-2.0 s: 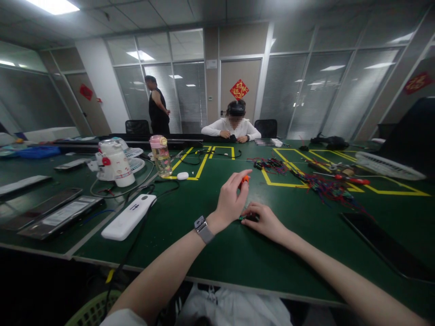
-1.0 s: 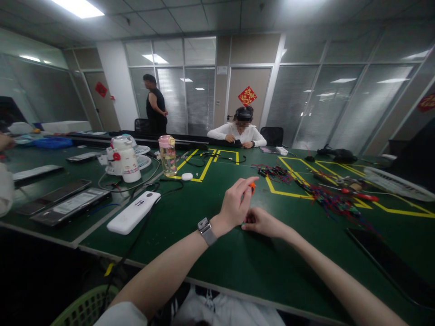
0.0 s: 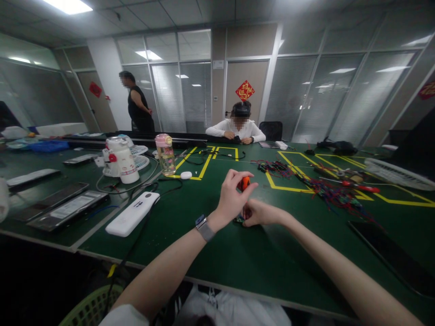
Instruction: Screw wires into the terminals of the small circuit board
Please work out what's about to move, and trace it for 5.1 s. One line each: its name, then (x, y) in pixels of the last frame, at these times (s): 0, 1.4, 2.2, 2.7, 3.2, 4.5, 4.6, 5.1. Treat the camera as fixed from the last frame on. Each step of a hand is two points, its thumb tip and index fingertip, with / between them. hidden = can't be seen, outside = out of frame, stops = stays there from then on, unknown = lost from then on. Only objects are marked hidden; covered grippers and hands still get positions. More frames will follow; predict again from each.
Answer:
orange-handled screwdriver: (243, 186) (248, 190) (247, 192) (247, 192) (247, 191) (243, 185) (242, 185) (229, 172)
left hand: (255, 184)/(255, 177) (256, 187)/(261, 181) (253, 190)/(263, 187) (253, 191)/(263, 185) (258, 191)/(261, 184) (255, 185)/(253, 175) (253, 183)/(251, 175) (239, 170)/(236, 155)

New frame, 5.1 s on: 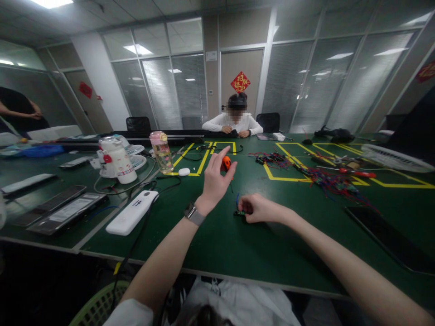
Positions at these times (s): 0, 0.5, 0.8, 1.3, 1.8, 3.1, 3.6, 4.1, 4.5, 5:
orange-handled screwdriver: (226, 166) (234, 188) (238, 197) (241, 200) (244, 202) (245, 203) (242, 197) (238, 195) (235, 196) (231, 189)
small circuit board with wires: (241, 211) (243, 212) (248, 209) (250, 209) (253, 210) (253, 212) (250, 208) (247, 210) stops
left hand: (235, 163)/(231, 148) (248, 194)/(237, 197) (250, 208)/(241, 207) (248, 213)/(246, 210) (248, 213)/(249, 212) (248, 213)/(248, 211) (249, 209)/(246, 208) (245, 205)/(243, 203) (243, 207)/(239, 204) (240, 200)/(235, 198)
right hand: (249, 220)/(242, 214) (253, 214)/(247, 205) (255, 213)/(250, 206) (254, 214)/(256, 208) (256, 216)/(258, 210) (257, 216)/(253, 213) (256, 210)/(252, 207) (253, 211)/(256, 210) (253, 216)/(251, 214) (255, 214)/(252, 212)

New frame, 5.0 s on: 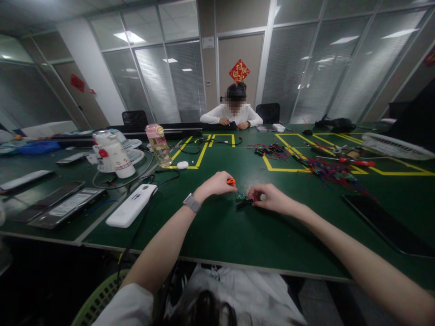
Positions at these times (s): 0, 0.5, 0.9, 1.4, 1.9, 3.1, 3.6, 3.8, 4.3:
orange-handled screwdriver: (229, 181) (229, 181) (229, 181) (230, 181) (229, 189) (233, 184) (234, 184) (233, 184) (246, 197)
small circuit board with wires: (244, 201) (244, 203) (244, 202) (238, 204) (238, 205) (246, 200) (246, 198) (248, 193) (260, 170)
left hand: (238, 191)/(233, 190) (237, 191)/(233, 190) (238, 190)/(233, 189) (238, 189)/(235, 187) (237, 202)/(229, 198) (239, 192)/(239, 187) (239, 193)/(240, 189) (239, 193)/(239, 189) (250, 203)/(250, 200)
right hand: (253, 204)/(251, 202) (254, 201)/(249, 202) (253, 203)/(252, 204) (253, 212)/(252, 207) (250, 211)/(249, 212) (244, 204)/(238, 198) (243, 202)/(240, 199) (247, 196)/(244, 193) (260, 171)/(259, 170)

